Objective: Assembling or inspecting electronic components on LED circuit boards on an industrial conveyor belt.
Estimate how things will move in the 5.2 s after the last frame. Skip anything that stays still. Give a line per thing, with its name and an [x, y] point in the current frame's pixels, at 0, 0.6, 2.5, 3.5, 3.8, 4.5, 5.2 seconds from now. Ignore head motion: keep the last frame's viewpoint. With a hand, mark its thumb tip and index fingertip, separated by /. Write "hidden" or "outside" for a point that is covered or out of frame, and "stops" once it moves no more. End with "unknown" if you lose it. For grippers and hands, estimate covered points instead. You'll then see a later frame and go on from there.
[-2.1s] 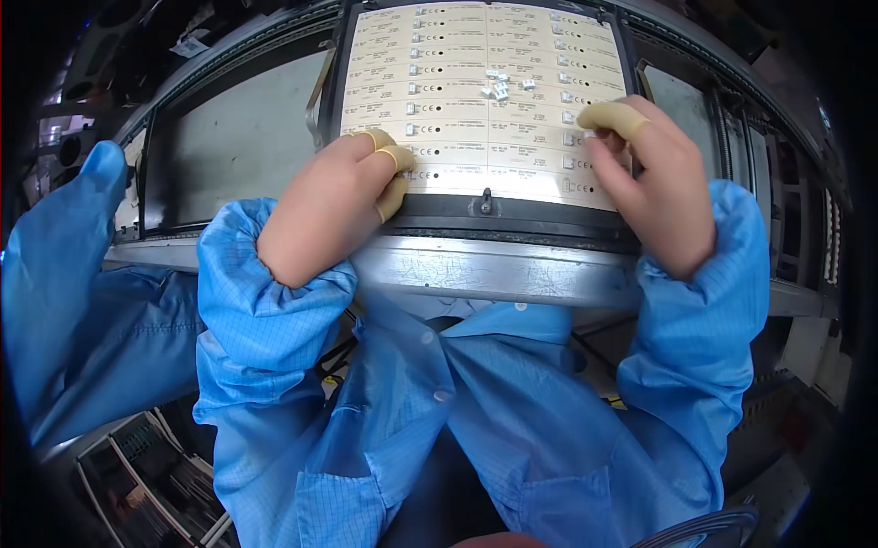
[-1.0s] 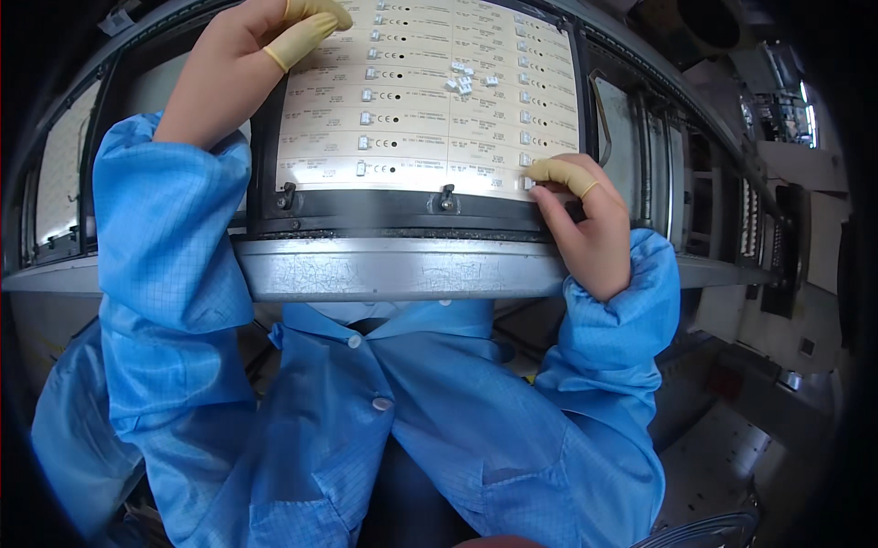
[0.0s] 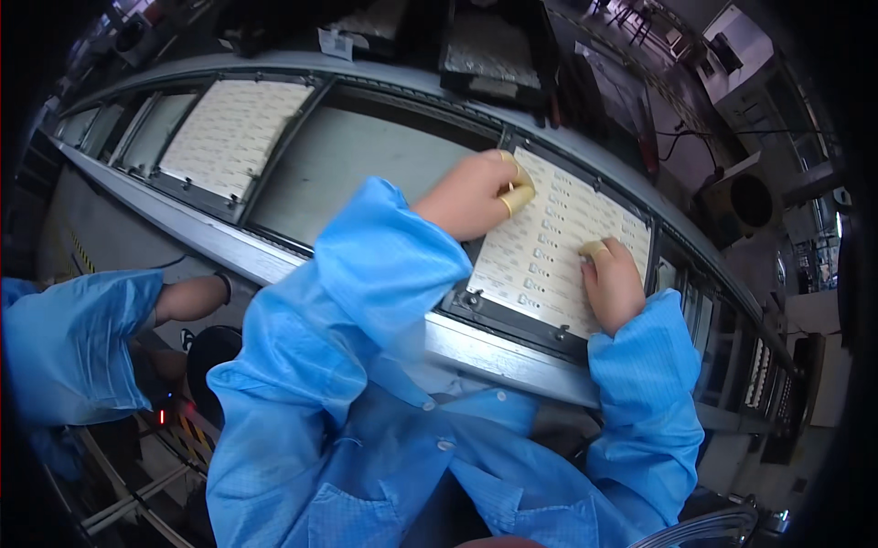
long grey metal hold-down bar: hidden hidden hidden [616, 228] [633, 258] [620, 266] [620, 269]
left hand: [526, 198]/[525, 191] [525, 193]/[525, 189] [504, 192]/[512, 172] [621, 212]/[614, 223] [637, 250]/[615, 254] [581, 235]/[607, 216] [606, 257]/[624, 237]
right hand: [587, 265]/[586, 252] [628, 200]/[626, 182] [591, 75]/[596, 62] [612, 322]/[631, 266] [613, 311]/[641, 274] [610, 284]/[623, 256] [662, 258]/[676, 255]

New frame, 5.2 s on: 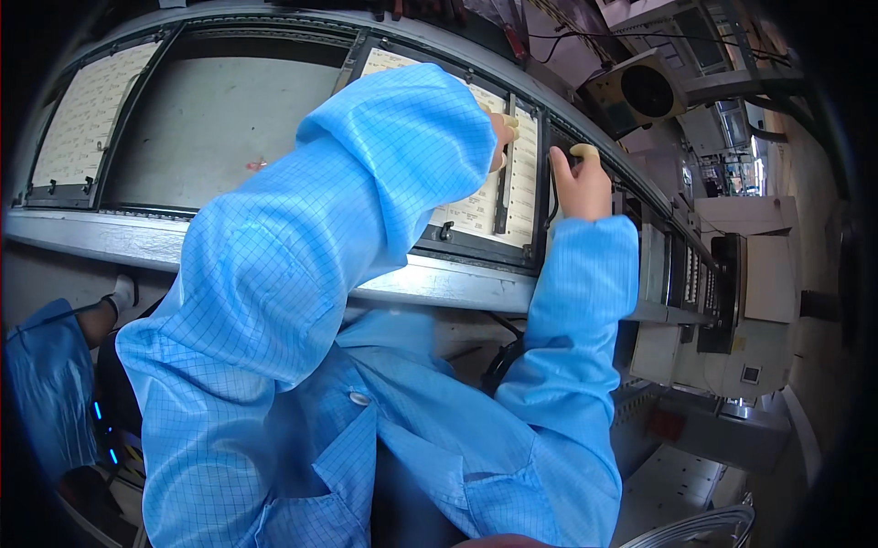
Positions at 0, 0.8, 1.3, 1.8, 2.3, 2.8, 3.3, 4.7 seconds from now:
black carrier tray with cream LED board panel: [453, 158] [453, 158] [453, 158] [453, 158] [453, 158] [453, 158] [453, 158] [486, 174]
long grey metal hold-down bar: [506, 164] [508, 163] [544, 176] stops
long red and black hold-down bar: hidden hidden hidden outside [469, 36] [430, 61] [448, 136] [470, 143]
left hand: [488, 155]/[508, 134] [496, 193]/[501, 137] [443, 106]/[453, 80] [339, 71]/[341, 58] [426, 26]/[432, 40] [425, 28]/[444, 39] [368, 62]/[347, 59] [408, 134]/[371, 151]
right hand: [554, 152]/[569, 150] [501, 159]/[515, 161] [496, 59]/[507, 57] [443, 20]/[463, 3] [486, 104]/[505, 57] [427, 99]/[442, 77] [435, 152]/[458, 115] [446, 227]/[492, 188]

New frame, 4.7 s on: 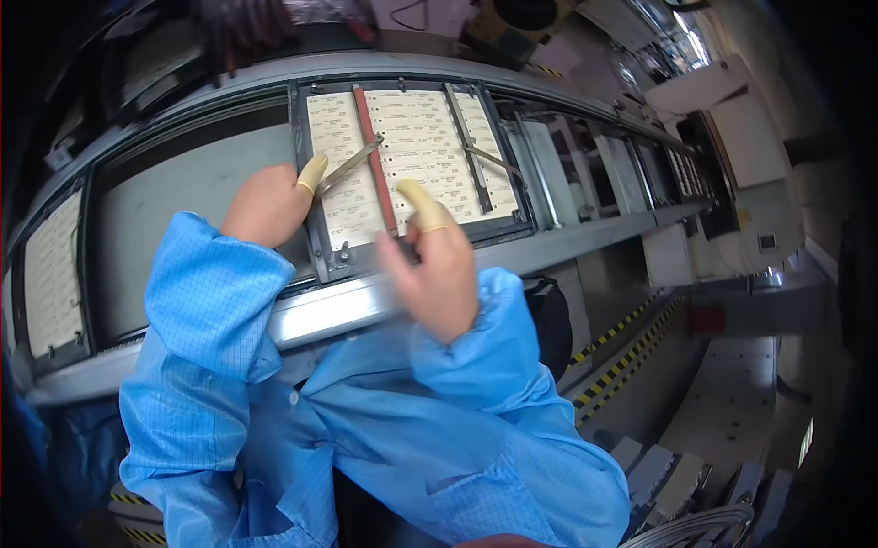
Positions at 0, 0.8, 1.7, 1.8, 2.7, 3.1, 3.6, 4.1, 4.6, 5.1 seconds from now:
black carrier tray with cream LED board panel: [409, 164] [446, 141] stops
black carrier tray with cream LED board panel: [52, 274] [52, 274] hidden [29, 270] [67, 251] [86, 237] stops
left hand: [317, 164]/[296, 194] [47, 337]/[43, 339] [46, 305]/[34, 303] [65, 302]/[51, 286] [20, 253]/[25, 267] [32, 242]/[42, 254] [32, 250]/[34, 254] [35, 253]/[37, 251] [36, 257]/[38, 253] [21, 244]/[26, 240]
right hand: [381, 237]/[406, 181] [409, 207]/[459, 185] [109, 261]/[107, 248] [111, 260]/[111, 248] [78, 230]/[70, 213] unknown

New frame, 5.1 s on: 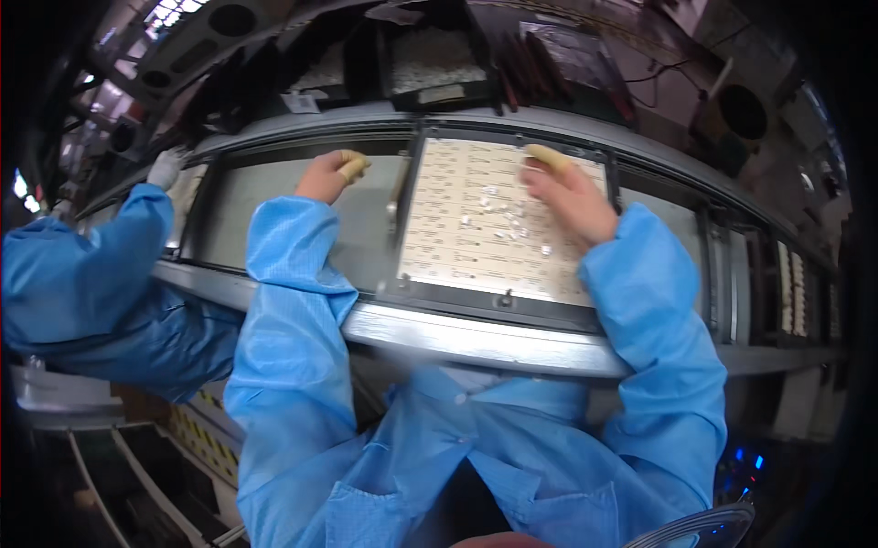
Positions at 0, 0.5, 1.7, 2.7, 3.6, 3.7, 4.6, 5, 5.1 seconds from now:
left hand: [349, 158]/[353, 158] [126, 247]/[133, 187] [377, 207]/[379, 205] [370, 215]/[369, 213] [375, 215]/[369, 210] [375, 216]/[370, 210] [365, 220]/[364, 214] stops
right hand: [526, 179]/[520, 155] [624, 185]/[615, 164] [616, 182]/[616, 166] [615, 191]/[615, 172] [616, 184]/[619, 168] stops

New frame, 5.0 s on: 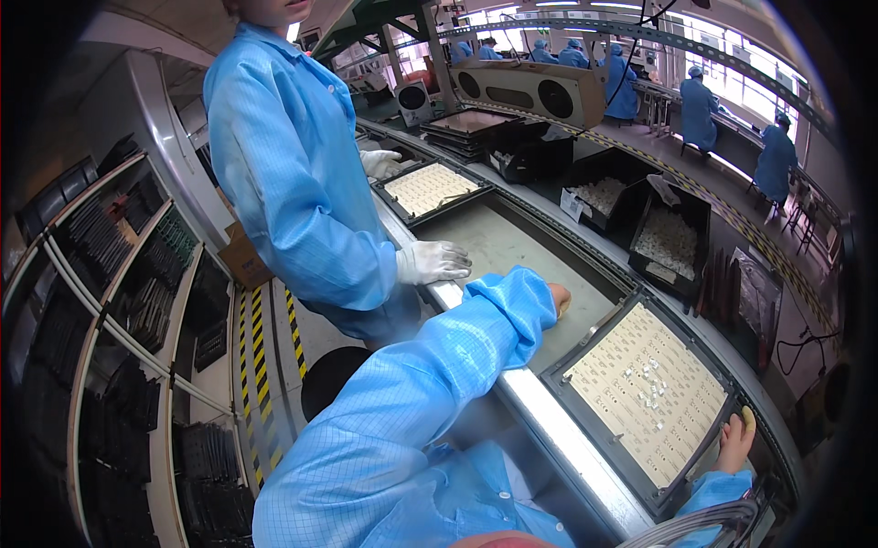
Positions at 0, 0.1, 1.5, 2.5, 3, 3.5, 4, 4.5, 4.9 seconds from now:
left hand: [553, 313]/[558, 312] [552, 314]/[556, 314] [562, 322]/[564, 312] [586, 312]/[591, 302] [594, 324]/[600, 316] [594, 324]/[597, 318] [594, 324]/[598, 317] [587, 323]/[590, 316] [583, 315]/[586, 310]
right hand: [736, 417]/[743, 409] [736, 417]/[743, 408] [736, 417]/[743, 407] [664, 258]/[668, 241] [678, 255]/[678, 239] [673, 250]/[674, 245] [686, 287]/[684, 276] [664, 408]/[664, 396] [665, 404]/[665, 394]

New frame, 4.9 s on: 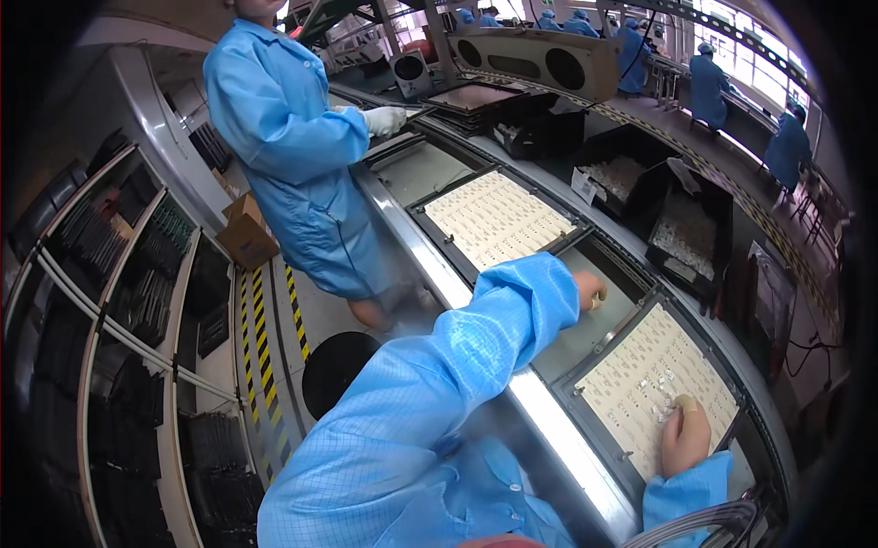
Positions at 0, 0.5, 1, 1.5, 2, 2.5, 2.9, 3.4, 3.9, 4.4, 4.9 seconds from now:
small white connector: hidden hidden hidden [722, 408] [720, 388] [723, 390] stops
left hand: [596, 303]/[599, 297] [591, 309]/[593, 303] [607, 283]/[615, 273] [662, 368]/[677, 365] [660, 373]/[669, 371] [667, 357]/[674, 350] [678, 328]/[679, 322] [678, 335]/[684, 331] stops
right hand: [680, 411]/[680, 400] [702, 405]/[704, 394] [715, 405]/[720, 398] [722, 410]/[727, 402] [723, 391]/[724, 383] [723, 390]/[724, 382] [668, 385]/[668, 376] [723, 413]/[724, 402] [728, 419]/[731, 408] stops

